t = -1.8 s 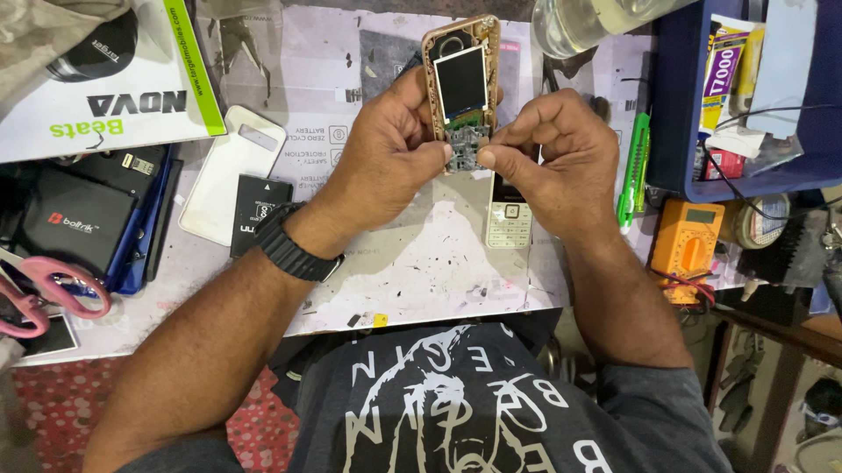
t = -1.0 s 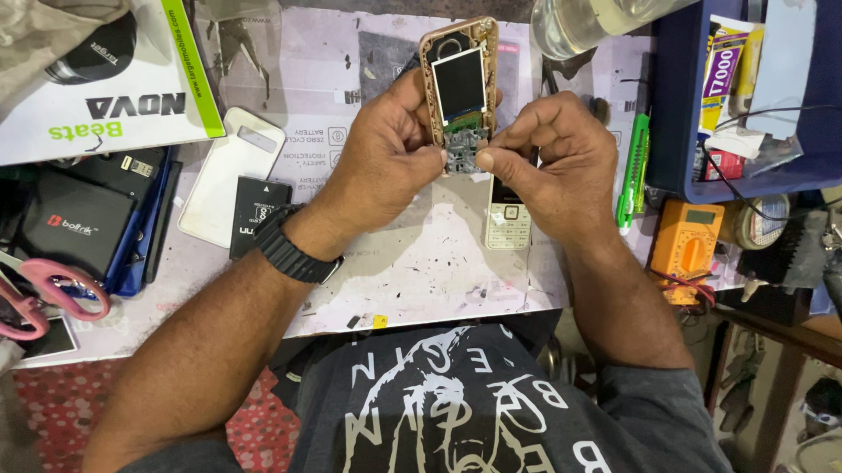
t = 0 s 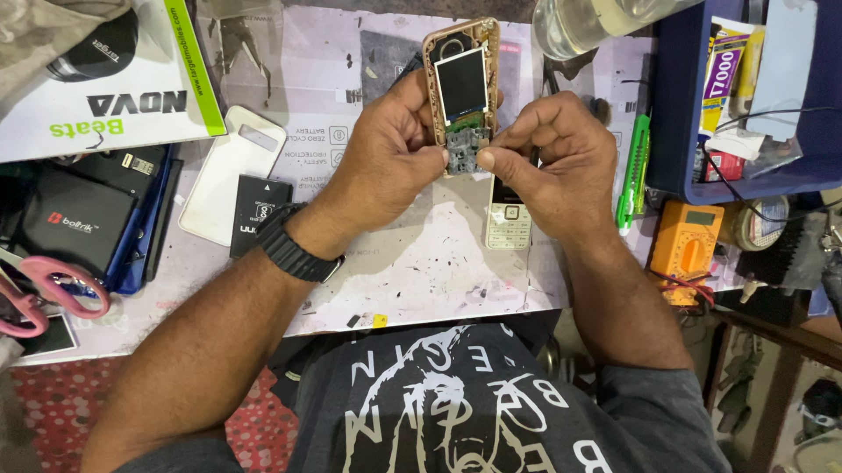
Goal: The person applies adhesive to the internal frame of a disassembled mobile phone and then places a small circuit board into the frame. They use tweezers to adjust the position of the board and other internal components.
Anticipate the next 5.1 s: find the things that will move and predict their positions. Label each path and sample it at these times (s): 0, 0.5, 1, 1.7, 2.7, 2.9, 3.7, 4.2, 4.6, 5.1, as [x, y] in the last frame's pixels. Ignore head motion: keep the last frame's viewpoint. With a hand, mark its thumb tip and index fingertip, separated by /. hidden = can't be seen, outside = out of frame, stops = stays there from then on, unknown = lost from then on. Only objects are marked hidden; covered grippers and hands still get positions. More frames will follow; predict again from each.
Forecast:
left hand: [449, 153]/[472, 72] [450, 151]/[472, 74] [452, 154]/[468, 83] [442, 157]/[469, 75] [440, 157]/[472, 83] [440, 157]/[472, 86] [442, 152]/[473, 92] [440, 154]/[469, 89] [443, 156]/[475, 84] [439, 158]/[471, 82]

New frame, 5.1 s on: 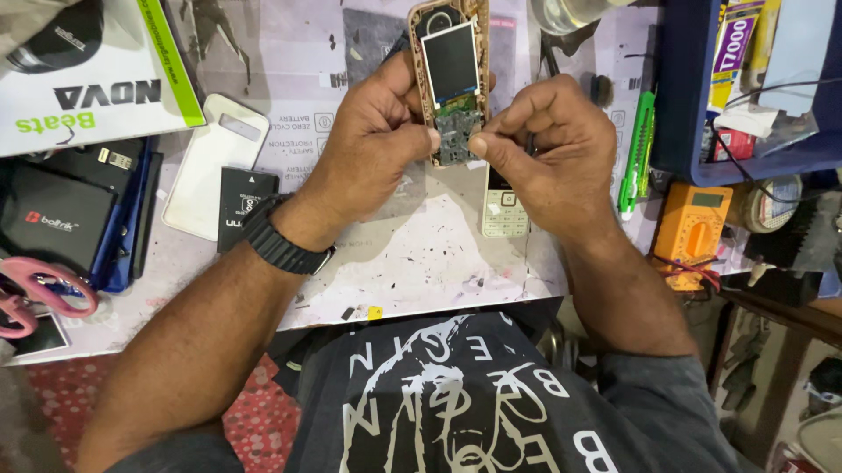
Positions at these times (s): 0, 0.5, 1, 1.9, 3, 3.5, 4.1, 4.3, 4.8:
left hand: [431, 141]/[463, 58] [436, 138]/[464, 59] [435, 139]/[466, 61] [434, 148]/[469, 62] [448, 148]/[470, 62] [444, 146]/[469, 64] [448, 138]/[461, 65] stops
right hand: [480, 139]/[508, 125] [478, 141]/[508, 124] [478, 141]/[505, 126] [480, 139]/[509, 125] [480, 140]/[511, 123] [478, 140]/[509, 124] [477, 144]/[508, 128] [476, 146]/[506, 129] [472, 148]/[502, 148]

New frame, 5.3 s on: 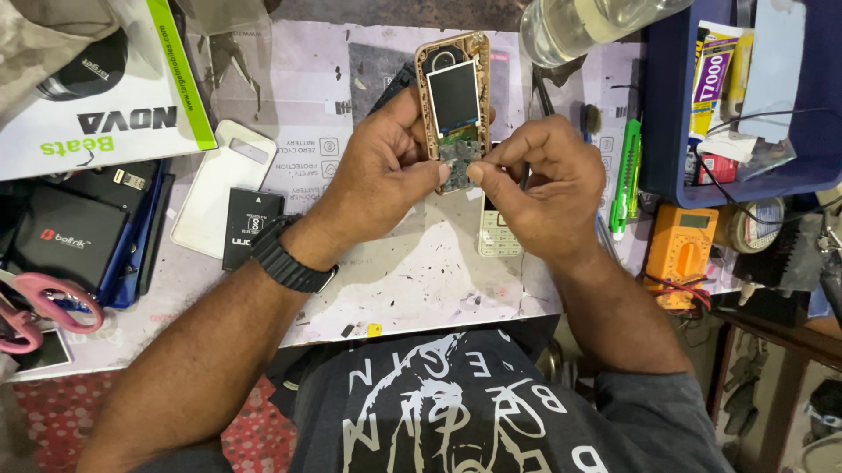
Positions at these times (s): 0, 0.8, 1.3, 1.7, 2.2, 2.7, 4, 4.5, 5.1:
left hand: [446, 170]/[462, 85] [447, 171]/[461, 91] [448, 169]/[464, 94] [449, 165]/[464, 98] [447, 162]/[461, 103] [449, 160]/[462, 100] [454, 165]/[467, 106] stops
right hand: [476, 168]/[504, 160] [480, 166]/[507, 160] [477, 167]/[504, 161] [476, 165]/[503, 160] [475, 169]/[505, 161] [461, 180]/[495, 187] [472, 165]/[500, 162] stops

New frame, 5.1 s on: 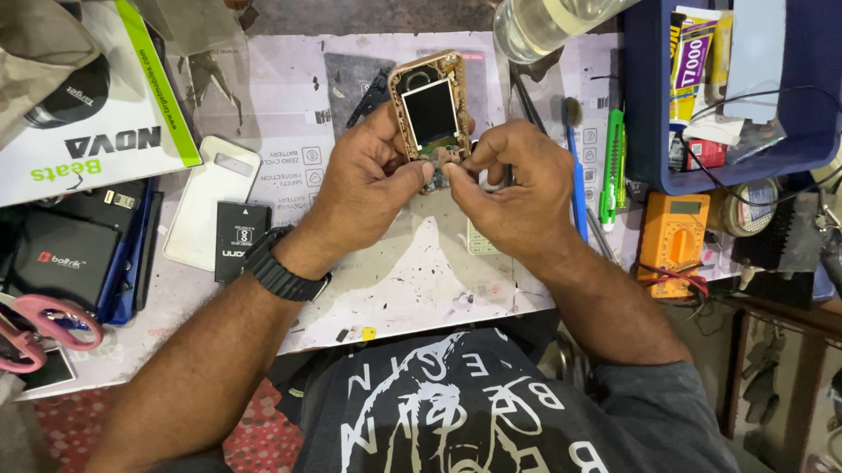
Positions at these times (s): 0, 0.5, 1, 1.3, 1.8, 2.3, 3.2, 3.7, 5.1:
disassembled gold mobile phone: [433, 122] [428, 121] [426, 116] [428, 114] [425, 117] [418, 116] [423, 107] [422, 109] [409, 105]
left hand: [432, 168]/[445, 109] [425, 164]/[441, 103] [429, 164]/[437, 98] [431, 166]/[437, 100] [426, 163]/[434, 99] [422, 158]/[427, 98] [425, 148]/[430, 97] [424, 148]/[432, 101] [413, 142]/[419, 95]
right hand: [449, 168]/[476, 163] [451, 165]/[486, 166] [460, 149]/[480, 127] [461, 147]/[476, 126] [458, 139]/[477, 135] [441, 172]/[464, 129] [441, 133]/[464, 124] [440, 136]/[463, 127] [438, 154]/[449, 117]

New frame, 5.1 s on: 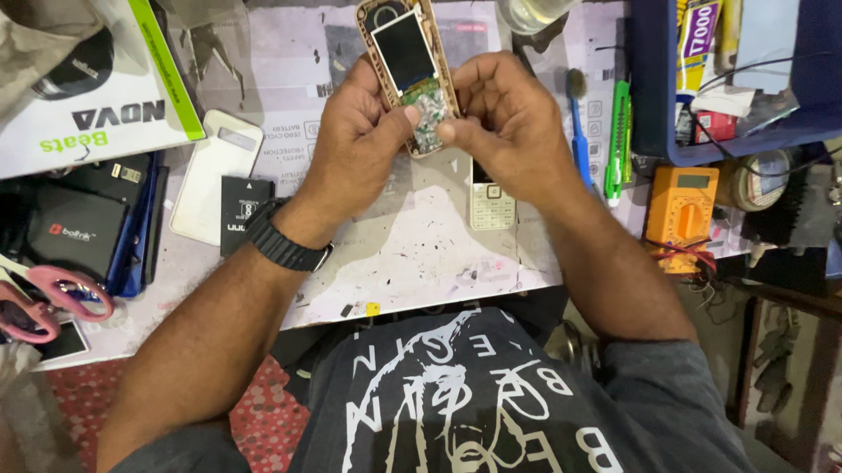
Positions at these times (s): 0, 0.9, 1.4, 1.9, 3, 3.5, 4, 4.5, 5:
disassembled gold mobile phone: [408, 74] [417, 72] [412, 69] [415, 74] [405, 62] [404, 51] [404, 50] [403, 52] [416, 58]
left hand: [413, 112]/[419, 64] [421, 113]/[427, 66] [416, 111]/[423, 60] [421, 115]/[427, 63] [401, 126]/[420, 58] [402, 120]/[425, 37] [401, 113]/[419, 49] [411, 90]/[415, 32] [414, 96]/[424, 39]
right hand: [438, 124]/[450, 85] [442, 91]/[457, 83] [444, 104]/[456, 84] [443, 94]/[458, 85] [469, 91]/[483, 63] [510, 66]/[548, 48] [436, 108]/[453, 67] [435, 90]/[447, 65] [424, 108]/[450, 76]

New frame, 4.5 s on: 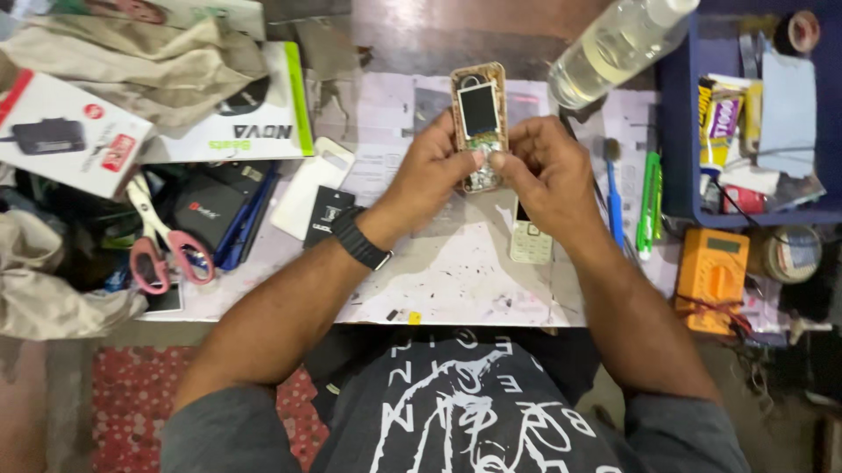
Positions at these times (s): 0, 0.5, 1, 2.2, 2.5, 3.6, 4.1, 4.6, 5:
disassembled gold mobile phone: [480, 129] [489, 133] [493, 131] [485, 160] [496, 141] [507, 163] [496, 150] [522, 171] [523, 169]
left hand: [483, 154]/[491, 117] [484, 159]/[496, 122] [484, 162]/[501, 118] [473, 160]/[495, 158] [490, 170]/[511, 129] [496, 194]/[524, 148] [494, 163]/[513, 129] [513, 191]/[531, 162] [514, 194]/[530, 158]
right hand: [500, 156]/[511, 140] [490, 167]/[512, 148] [504, 147]/[516, 141] [530, 169]/[534, 160] [552, 146]/[561, 142] [519, 177]/[535, 129] [518, 212]/[530, 179] [560, 147]/[573, 123] [555, 148]/[567, 126]

